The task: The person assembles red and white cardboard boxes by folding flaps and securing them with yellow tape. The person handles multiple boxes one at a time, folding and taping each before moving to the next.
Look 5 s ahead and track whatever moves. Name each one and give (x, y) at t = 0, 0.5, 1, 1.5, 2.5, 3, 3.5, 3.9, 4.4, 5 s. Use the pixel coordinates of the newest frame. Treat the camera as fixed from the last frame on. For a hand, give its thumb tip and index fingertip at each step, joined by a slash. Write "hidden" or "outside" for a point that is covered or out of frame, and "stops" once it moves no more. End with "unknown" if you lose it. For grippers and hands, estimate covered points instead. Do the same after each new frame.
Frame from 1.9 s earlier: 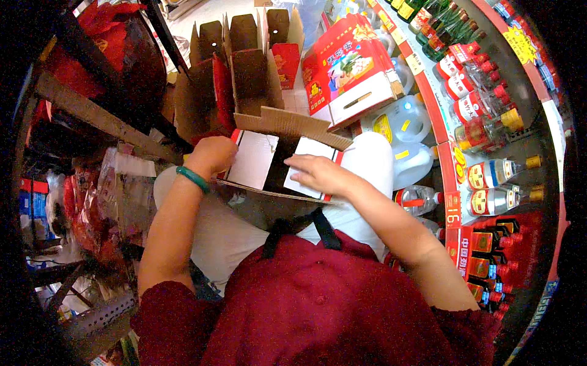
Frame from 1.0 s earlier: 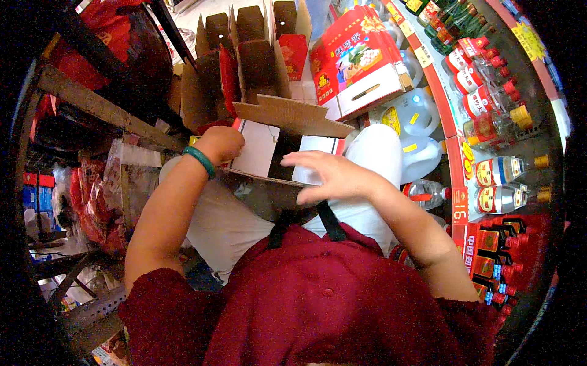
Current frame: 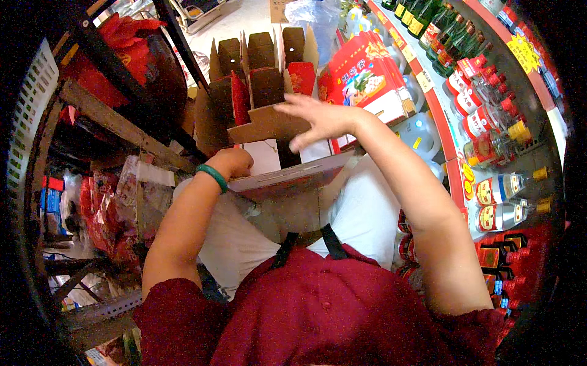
red and white cardboard box: (286, 157) (285, 169) (290, 169) (293, 168) (299, 170) stops
yellow tape roll: hidden hidden hidden (214, 165) (243, 181) (243, 188) (239, 189) (243, 183) (240, 191) (233, 193)
left hand: (246, 172)/(243, 170) (243, 169)/(241, 166) (246, 164)/(244, 162) (224, 148)/(219, 147) (256, 161)/(254, 155) (258, 163)/(253, 161) (255, 165)/(252, 159) (259, 158)/(256, 154) (260, 170)/(258, 155) (249, 169)/(244, 169)
right hand: (297, 152)/(279, 106) (285, 164)/(304, 162) (307, 183)/(305, 163) (310, 173)/(311, 158) (319, 174)/(318, 167) (321, 171)/(326, 156) (324, 169)/(325, 156) (326, 168)/(327, 154) (322, 164)/(324, 146) (318, 164)/(316, 138)

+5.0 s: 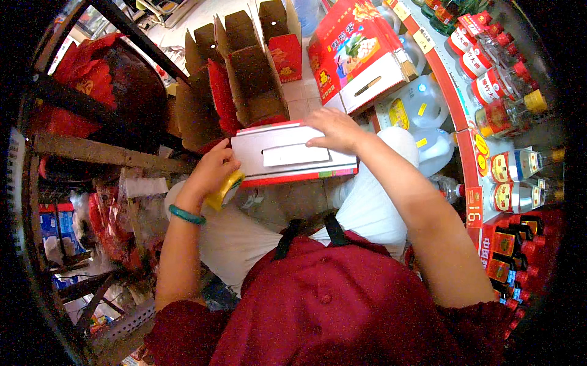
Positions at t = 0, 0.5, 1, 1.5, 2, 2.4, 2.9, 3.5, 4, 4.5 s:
red and white cardboard box: (293, 154) (296, 158) (294, 156) (294, 156) (293, 153) (296, 153) (292, 148) (296, 149) (297, 143) (296, 141)
yellow tape roll: (225, 190) (229, 206) (240, 206) (215, 202) (231, 200) (244, 198) (240, 194) (248, 197) (278, 171) (280, 172)
left hand: (237, 163)/(233, 163) (244, 180)/(240, 185) (251, 188)/(245, 188) (251, 192)/(246, 190) (251, 181)/(247, 178) (258, 179)/(263, 155) (256, 180)/(257, 171) (253, 164)/(253, 170) (258, 145)/(270, 145) (260, 145)/(274, 144)
right hand: (311, 146)/(305, 118) (284, 153)/(295, 130) (289, 152)/(287, 124) (281, 156)/(283, 127) (302, 149)/(299, 116) (308, 145)/(308, 115) (295, 138)/(296, 113) (290, 147)/(281, 125) (305, 152)/(290, 136) (296, 197)/(296, 181)

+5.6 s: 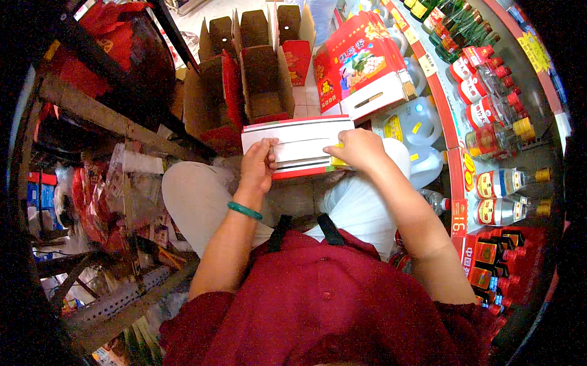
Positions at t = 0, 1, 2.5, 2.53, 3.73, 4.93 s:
yellow tape roll: (340, 157) (348, 161) (359, 140) (358, 140) (358, 141) (369, 147)
left hand: (265, 139)/(272, 141) (244, 144)/(247, 145) (241, 156)/(244, 156) (243, 156)/(246, 156) (292, 144)/(299, 134) (292, 147)/(295, 142)
right hand: (328, 150)/(347, 148) (349, 161)/(351, 161) (350, 134)/(365, 133) (350, 134)/(365, 134) (348, 135)/(361, 134) (356, 141)/(369, 138)

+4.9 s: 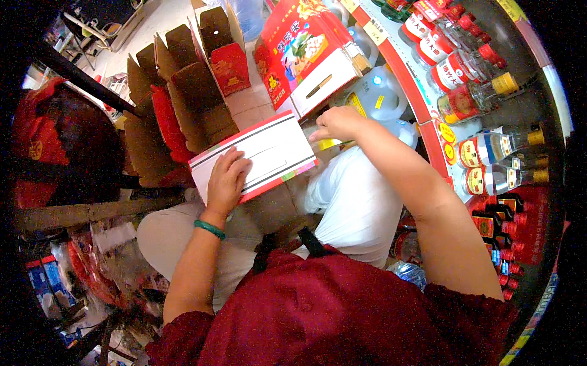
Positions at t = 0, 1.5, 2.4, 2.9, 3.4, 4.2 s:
red and white cardboard box: (255, 159) (255, 153) (254, 153) (246, 161) (242, 164) (247, 161)
yellow tape roll: (329, 142) (319, 140) (318, 139) (314, 141) (318, 141) (321, 138)
left hand: (246, 169)/(247, 163) (270, 189)/(275, 151) (292, 143)/(286, 116) (211, 166)/(193, 151) (188, 169)/(179, 165) (199, 195)/(199, 199)
right hand: (312, 141)/(328, 131) (301, 143)/(308, 137) (303, 147)/(304, 138) (298, 146)/(302, 136) (301, 145)/(310, 136) (307, 142)/(310, 133)

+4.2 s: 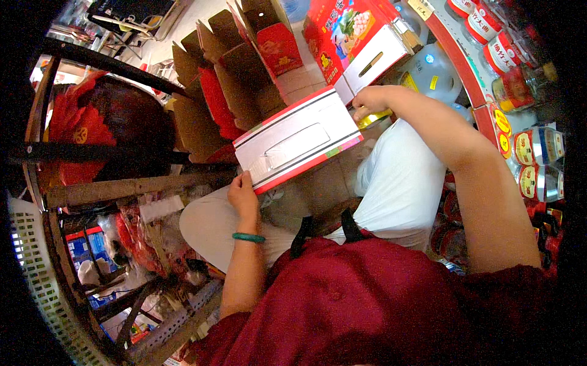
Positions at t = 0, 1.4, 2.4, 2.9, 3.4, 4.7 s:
red and white cardboard box: (297, 140) (340, 120) (298, 155) (313, 140) (332, 112) (278, 172)
yellow tape roll: (373, 118) (366, 116) (368, 117) (412, 124) (419, 126) (337, 215)
left hand: (247, 172)/(247, 175) (325, 153)/(316, 119) (256, 164)/(245, 159) (264, 132)/(259, 121) (276, 88)/(270, 86) (254, 115)/(248, 103)
right hand: (358, 122)/(362, 112) (353, 120)/(351, 110) (363, 123)/(342, 95) (406, 128)/(395, 81) (411, 120)/(414, 89) (332, 205)/(347, 181)

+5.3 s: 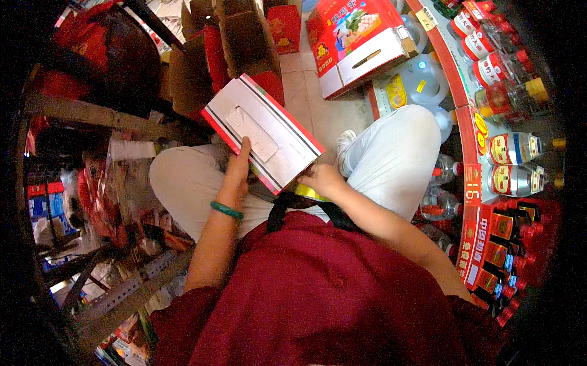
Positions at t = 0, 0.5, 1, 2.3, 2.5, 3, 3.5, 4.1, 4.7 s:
red and white cardboard box: (262, 134) (291, 114) (278, 118) stops
yellow tape roll: (312, 192) (308, 184) (302, 191) (291, 198) (290, 198) (292, 195) (297, 194) (299, 193) (302, 195)
left hand: (246, 136)/(239, 140) (261, 112)/(256, 112) (288, 179)/(281, 180) (280, 180)/(283, 175) (277, 179)/(281, 174) (281, 184)/(282, 176) (287, 179)/(290, 175) stops
right hand: (301, 179)/(309, 175) (301, 168)/(304, 172) (295, 173)/(296, 177) (283, 176)/(298, 179) (289, 176)/(300, 176) (463, 73)/(465, 73) (467, 71)/(471, 69) (310, 163)/(315, 156) (298, 179)/(299, 174)

